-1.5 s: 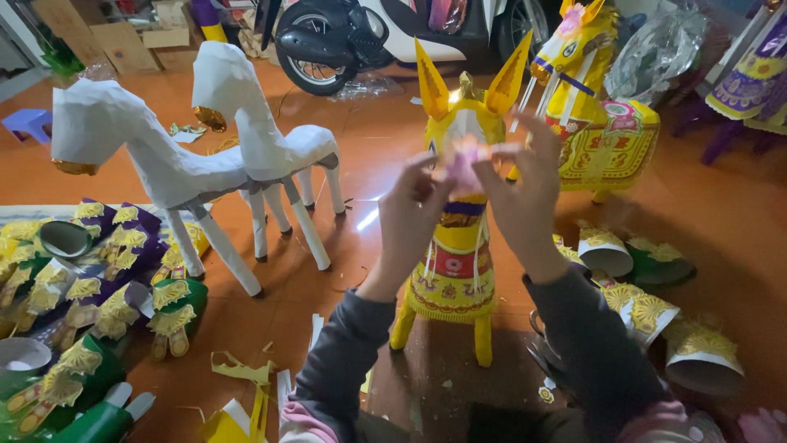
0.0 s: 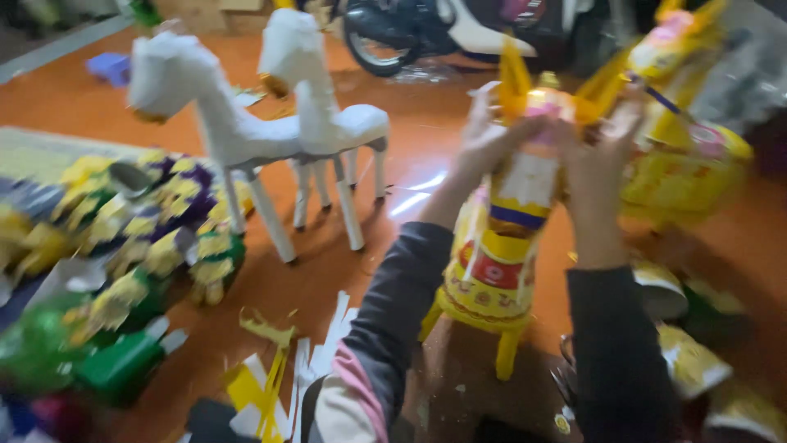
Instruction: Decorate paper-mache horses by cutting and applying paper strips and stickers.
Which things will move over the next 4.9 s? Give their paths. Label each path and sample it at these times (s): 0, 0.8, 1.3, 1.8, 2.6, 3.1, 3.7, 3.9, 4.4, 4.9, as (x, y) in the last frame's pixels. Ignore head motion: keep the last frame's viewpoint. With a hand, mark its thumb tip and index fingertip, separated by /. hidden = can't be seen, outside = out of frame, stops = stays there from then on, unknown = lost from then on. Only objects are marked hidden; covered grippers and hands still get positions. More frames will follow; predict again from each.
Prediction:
pink paper flower sticker: (547, 114) (542, 119) (540, 121) (540, 121) (468, 143) hidden hidden hidden hidden hidden
yellow decorated paper horse: (497, 252) (486, 258) (494, 260) (513, 257) (478, 271) (583, 233) outside outside outside outside
left hand: (543, 119)/(511, 84) (520, 117)/(510, 99) (498, 122)/(495, 101) (503, 138)/(488, 105) (434, 328)/(430, 314) (487, 283)/(472, 253) outside outside outside outside
right hand: (555, 115)/(626, 89) (544, 116)/(535, 123) (604, 147)/(601, 127) (591, 185)/(565, 170) (489, 347)/(493, 338) (557, 323)/(561, 318) outside outside outside outside

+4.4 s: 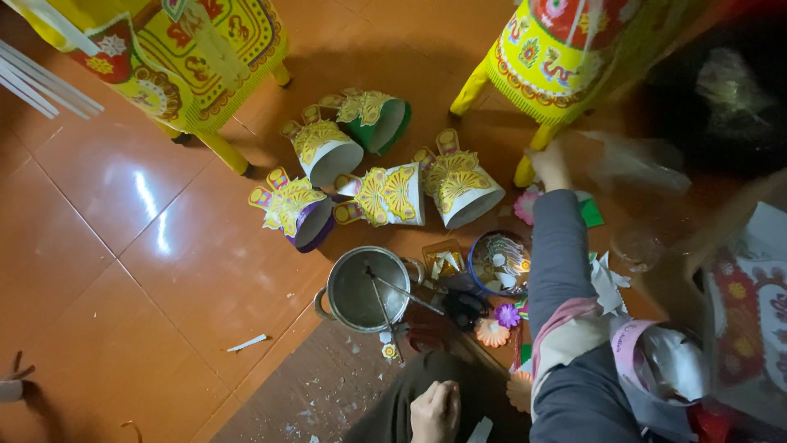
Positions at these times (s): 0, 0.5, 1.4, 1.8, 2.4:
yellow decorated paper horse: (572, 52) (604, 35) hidden hidden hidden
white paper-mache horse: (10, 390) (10, 390) (10, 390) outside outside
left hand: (454, 386)/(457, 388) (452, 403)/(452, 396) outside outside outside
right hand: (524, 148)/(532, 144) (487, 186)/(481, 183) outside/(306, 437) outside/(308, 433) outside/(296, 433)

